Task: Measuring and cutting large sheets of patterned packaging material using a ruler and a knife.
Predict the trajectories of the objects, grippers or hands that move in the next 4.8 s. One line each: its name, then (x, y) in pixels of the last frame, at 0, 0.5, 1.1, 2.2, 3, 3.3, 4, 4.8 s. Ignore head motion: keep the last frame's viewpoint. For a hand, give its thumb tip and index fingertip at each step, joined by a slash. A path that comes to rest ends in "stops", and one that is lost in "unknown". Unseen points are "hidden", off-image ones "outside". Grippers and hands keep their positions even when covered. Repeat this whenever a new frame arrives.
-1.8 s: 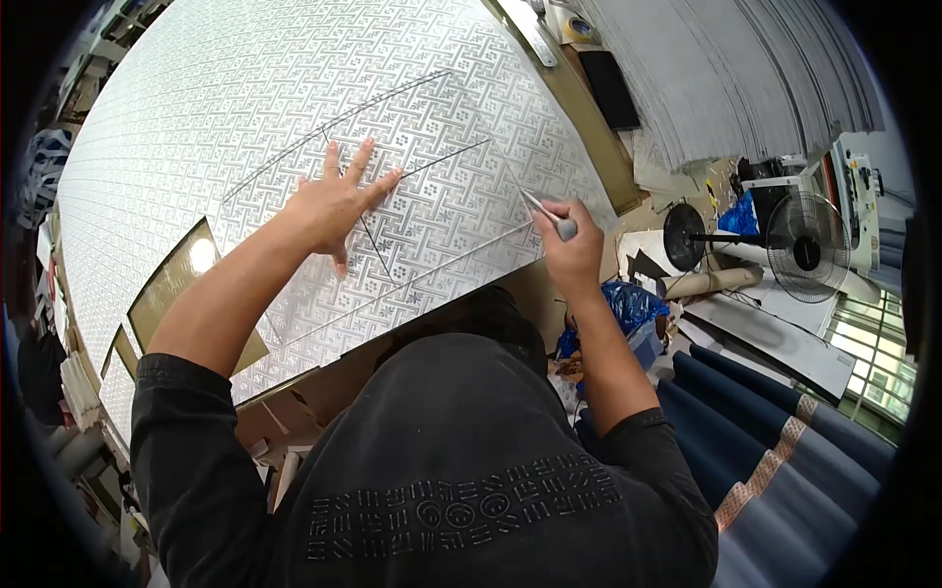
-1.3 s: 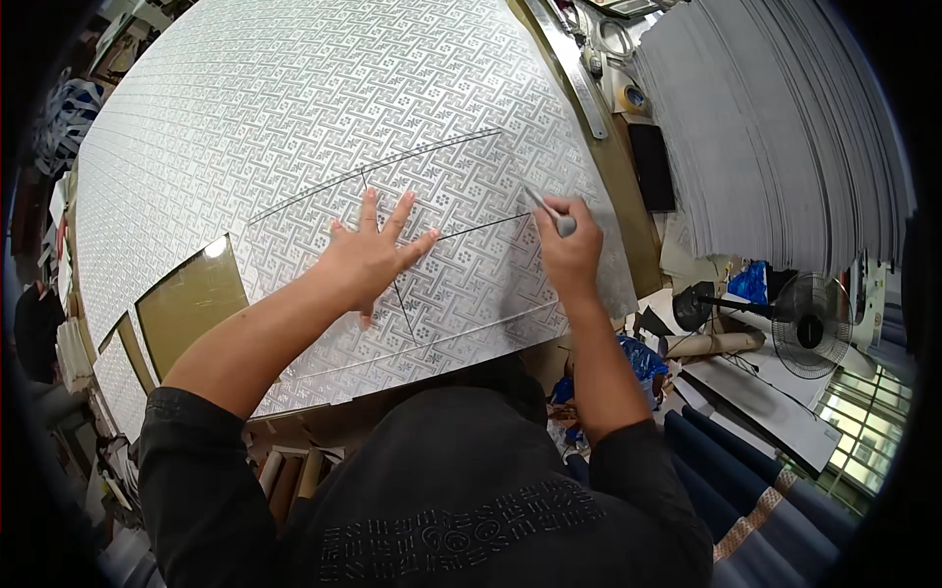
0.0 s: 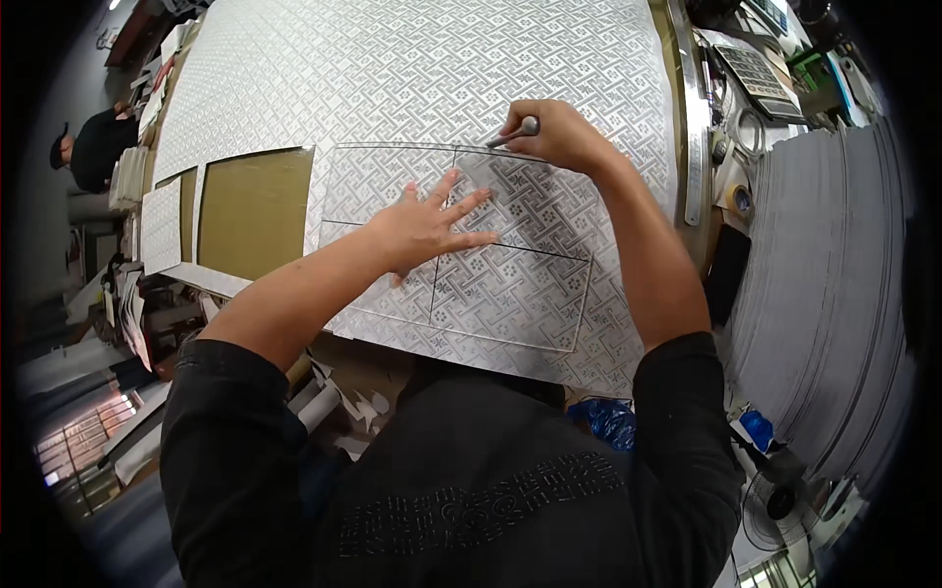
grey-handled knife: (514, 134) (513, 137) (369, 128) (335, 119) (328, 170) (583, 270) (620, 353) (601, 353)
left hand: (392, 276)/(485, 235) (427, 253)/(483, 212) (469, 237)/(497, 210) (467, 240)/(503, 213) (464, 219)/(480, 184) (439, 259)/(484, 197) (389, 258)/(473, 193) (390, 255)/(474, 192)
right hand: (522, 147)/(523, 137) (491, 148)/(495, 138) (363, 139)/(367, 133) (342, 130)/(337, 131) (333, 190)/(327, 183) (573, 266)/(576, 254) (607, 359)/(612, 346) (577, 357)/(577, 348)

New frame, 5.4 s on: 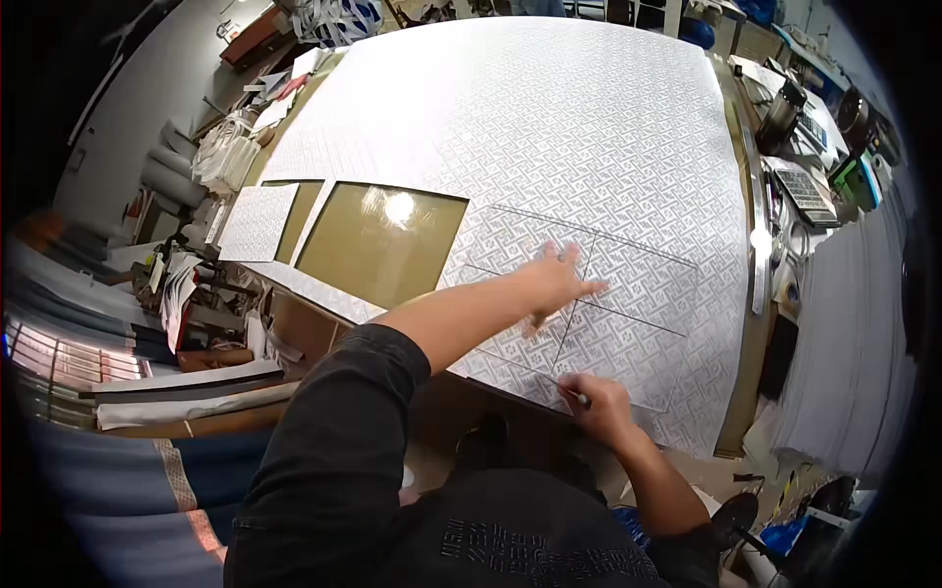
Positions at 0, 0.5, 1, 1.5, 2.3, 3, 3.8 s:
grey-handled knife: (571, 394) (564, 409) (556, 424) (653, 395) (683, 371) (686, 373) (698, 375)
left hand: (524, 325)/(602, 281) (616, 312)/(619, 272) (579, 325)/(611, 281) (516, 345)/(522, 306) (490, 300)/(473, 278) (493, 283)/(480, 277) (501, 280)/(505, 277)
right hand: (557, 387)/(558, 380) (452, 342)/(452, 327) (546, 421)/(548, 409) (639, 393)/(647, 385) (663, 374)/(673, 362) (665, 374)/(677, 362) (674, 373)/(689, 360)

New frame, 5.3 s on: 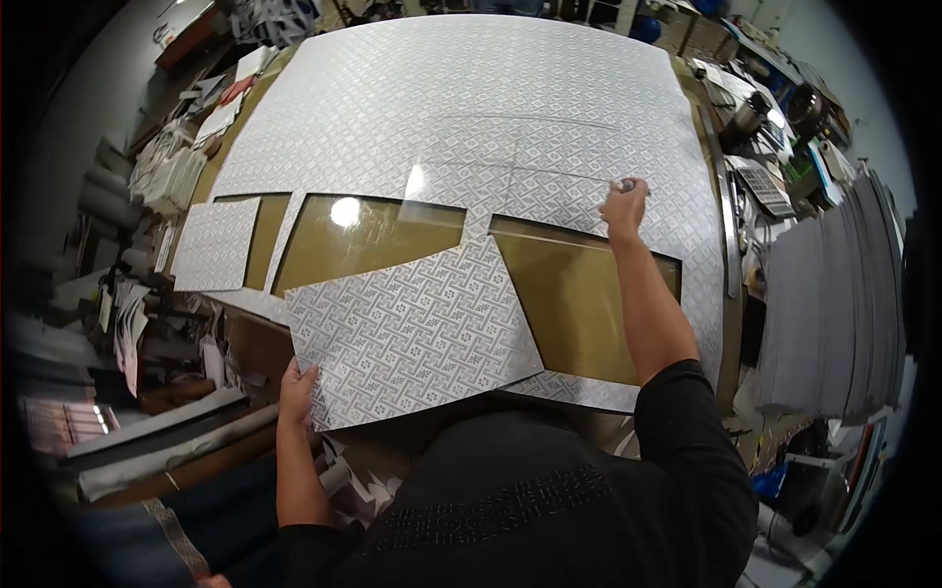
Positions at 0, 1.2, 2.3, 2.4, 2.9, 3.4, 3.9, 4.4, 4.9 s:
grey-handled knife: (626, 185) (342, 278) (282, 252) (281, 254) (268, 256) (277, 250) (259, 220) (270, 232) (265, 248)
patterned rectangular panel: (412, 334) (259, 344) (225, 251) (227, 251) (224, 247) (227, 246) (207, 214) (220, 219) (220, 225)
stack of patterned panels: (215, 244) (215, 244) (215, 244) (215, 244) (209, 234) (203, 224) (197, 213) (211, 216) (212, 224)
left hand: (315, 365)/(315, 348) (226, 385)/(228, 375) (198, 270)/(195, 265) (203, 270)/(200, 263) (202, 249)/(203, 242) (201, 239)/(203, 236) (180, 238)/(182, 226) (195, 247)/(196, 238) (197, 251)/(203, 239)
right hand: (612, 184)/(625, 180) (332, 295)/(334, 270) (272, 269)/(278, 245) (271, 269)/(279, 245) (258, 264)/(272, 249) (263, 255)/(281, 242) (250, 225)/(262, 208) (263, 235)/(269, 218) (259, 249)/(268, 234)

